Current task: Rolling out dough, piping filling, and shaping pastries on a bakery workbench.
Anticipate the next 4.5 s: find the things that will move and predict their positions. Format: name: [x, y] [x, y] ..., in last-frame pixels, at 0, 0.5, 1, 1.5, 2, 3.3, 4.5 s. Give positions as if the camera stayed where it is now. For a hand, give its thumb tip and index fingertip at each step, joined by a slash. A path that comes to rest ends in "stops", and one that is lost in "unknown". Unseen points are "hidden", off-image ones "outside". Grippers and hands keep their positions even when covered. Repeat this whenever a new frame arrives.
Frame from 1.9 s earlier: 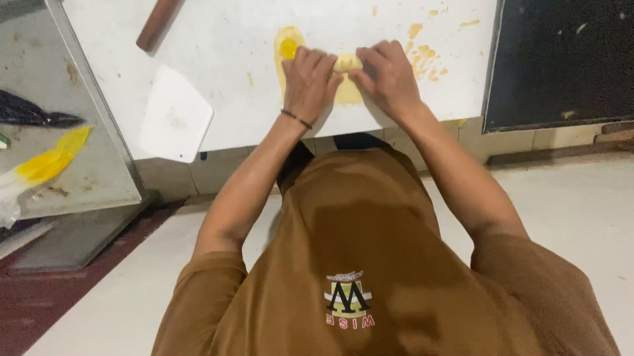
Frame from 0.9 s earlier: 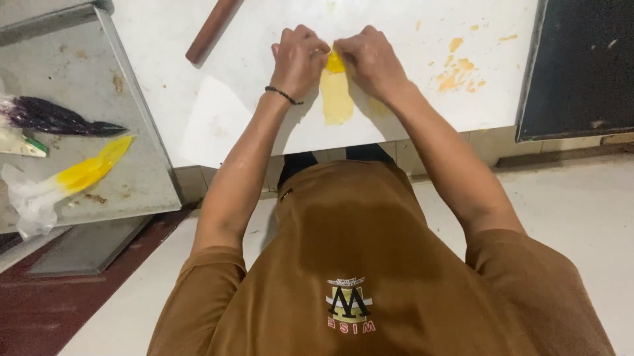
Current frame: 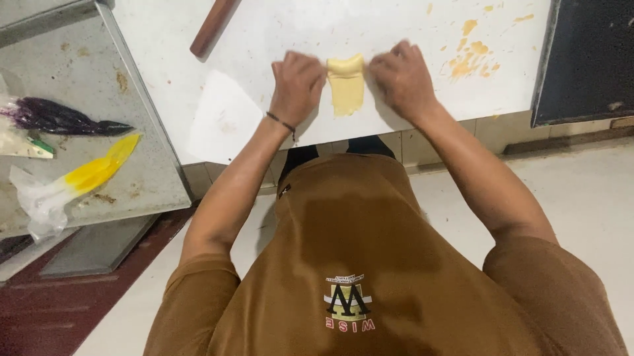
white plastic dough scraper: [224, 121] [224, 121] [224, 121] [224, 121] [224, 121] [224, 121] [310, 130]
left hand: [321, 72]/[327, 73] [333, 73]/[330, 88] [340, 88]/[339, 83] [350, 58]/[352, 60] [319, 104]/[329, 93] [332, 108]/[341, 84] [309, 146]/[294, 133]
right hand: [366, 64]/[365, 64] [360, 75]/[363, 81] [361, 90]/[365, 77] [364, 71]/[367, 53] [344, 105]/[346, 91] [341, 105]/[344, 85] [349, 145]/[350, 108]

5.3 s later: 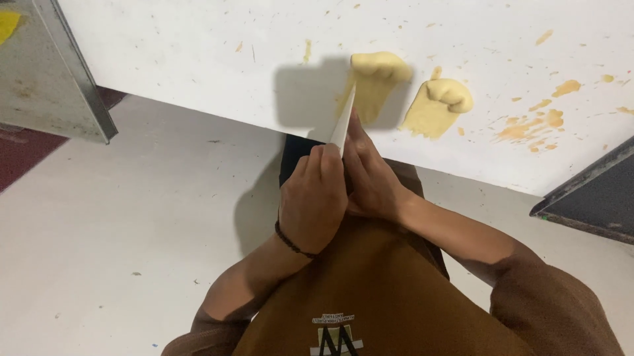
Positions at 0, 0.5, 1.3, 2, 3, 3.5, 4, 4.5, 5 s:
yellow filled dough pastry: [374, 82] [374, 82] [374, 82] [374, 82] [374, 82] [374, 82] [377, 82] [369, 81] [365, 97]
white plastic dough scraper: [343, 123] [352, 120] [368, 155] [410, 140] [435, 167] [289, 128] [142, 15] stops
left hand: [334, 166]/[331, 151] [345, 162]/[343, 151] [362, 193]/[360, 178] [407, 182]/[402, 169] [444, 205]/[434, 192] [290, 172]/[274, 165] [368, 83]/[360, 77] [364, 73]/[367, 56] [349, 110]/[349, 110]
right hand: [316, 184]/[332, 125] [333, 193]/[332, 144] [347, 211]/[352, 170] [370, 197]/[383, 162] [395, 200]/[406, 175] [419, 190]/[435, 181] [394, 95]/[407, 96] [379, 90]/[404, 76] [399, 125]/[385, 121]

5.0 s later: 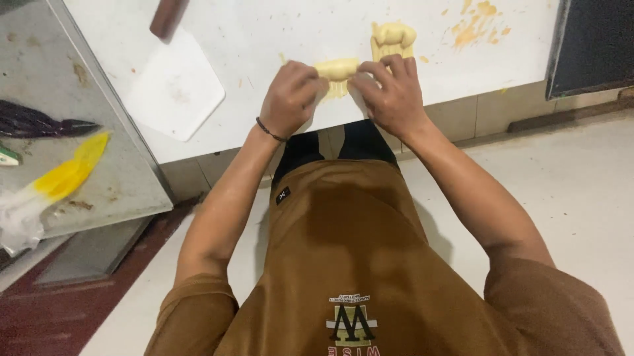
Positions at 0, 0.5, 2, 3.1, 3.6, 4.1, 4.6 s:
yellow filled dough pastry: [336, 73] [336, 87] outside hidden hidden hidden hidden
left hand: [324, 77]/[325, 79] [320, 85]/[321, 82] outside [354, 52]/[352, 41] [381, 43]/[381, 46] [372, 35]/[371, 31] [373, 38]/[375, 37]
right hand: [368, 73]/[355, 73] [353, 83]/[352, 73] outside [472, 36]/[475, 21] [406, 48]/[403, 44] [395, 42]/[405, 24] [408, 39]/[412, 35]

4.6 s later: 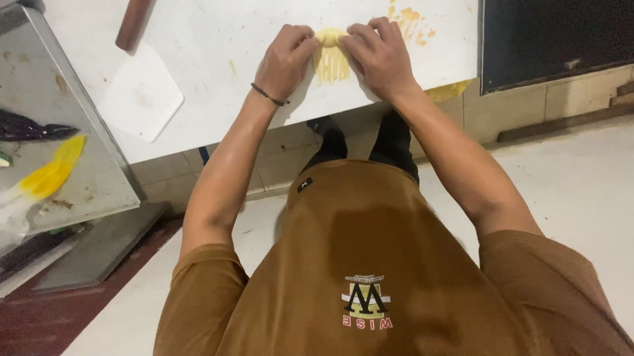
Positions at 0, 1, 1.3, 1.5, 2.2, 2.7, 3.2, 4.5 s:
yellow filled dough pastry: [331, 49] [330, 52] [331, 54] [328, 61] [330, 82] [334, 87] [625, 53] outside
left hand: [313, 45]/[313, 44] [314, 72]/[311, 68] [320, 47]/[318, 46] [311, 64]/[312, 65] [315, 85]/[313, 87] [321, 94]/[321, 82] [590, 74]/[609, 49] [538, 62]/[540, 42]
right hand: [343, 44]/[344, 40] [357, 51]/[359, 39] [340, 52]/[345, 49] [350, 60]/[350, 61] [345, 88]/[347, 85] [345, 96]/[342, 58] [629, 56]/outside outside

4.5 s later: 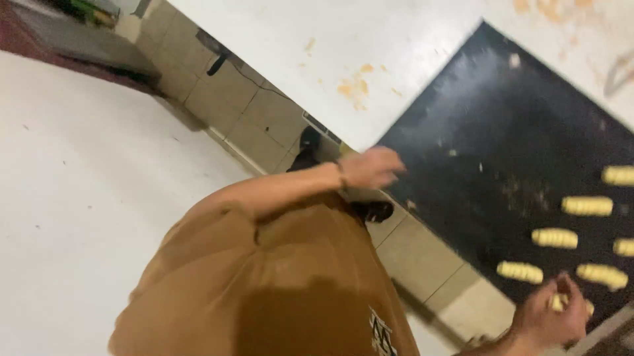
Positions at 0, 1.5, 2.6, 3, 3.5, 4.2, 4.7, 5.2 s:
yellow filled dough pastry: [569, 304] hidden hidden hidden hidden [528, 239] [528, 239] hidden
pale yellow dough piece: hidden hidden outside outside [258, 4] hidden hidden outside
pale yellow dough piece: hidden hidden outside [256, 5] [304, 61] [314, 54] [321, 49] [293, 11]
left hand: [394, 178]/[404, 169] outside outside outside [270, 12]/outside [283, 14]/[275, 5] [284, 11]/outside outside

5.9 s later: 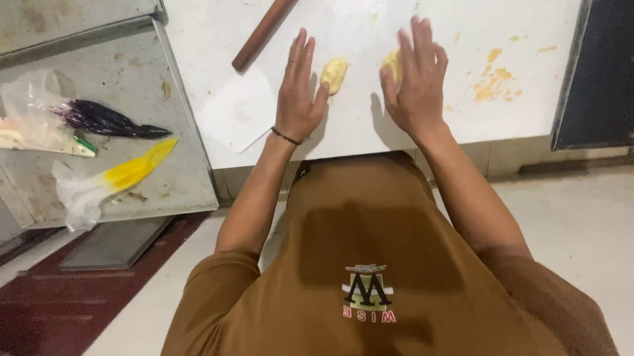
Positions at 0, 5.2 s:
brown wooden rolling pin: [267, 29] [364, 11]
pale yellow dough piece: [392, 69] [389, 55]
left hand: [326, 80]/[316, 42] [314, 9]/[305, 4]
right hand: [382, 70]/[394, 40] [423, 0]/[432, 4]

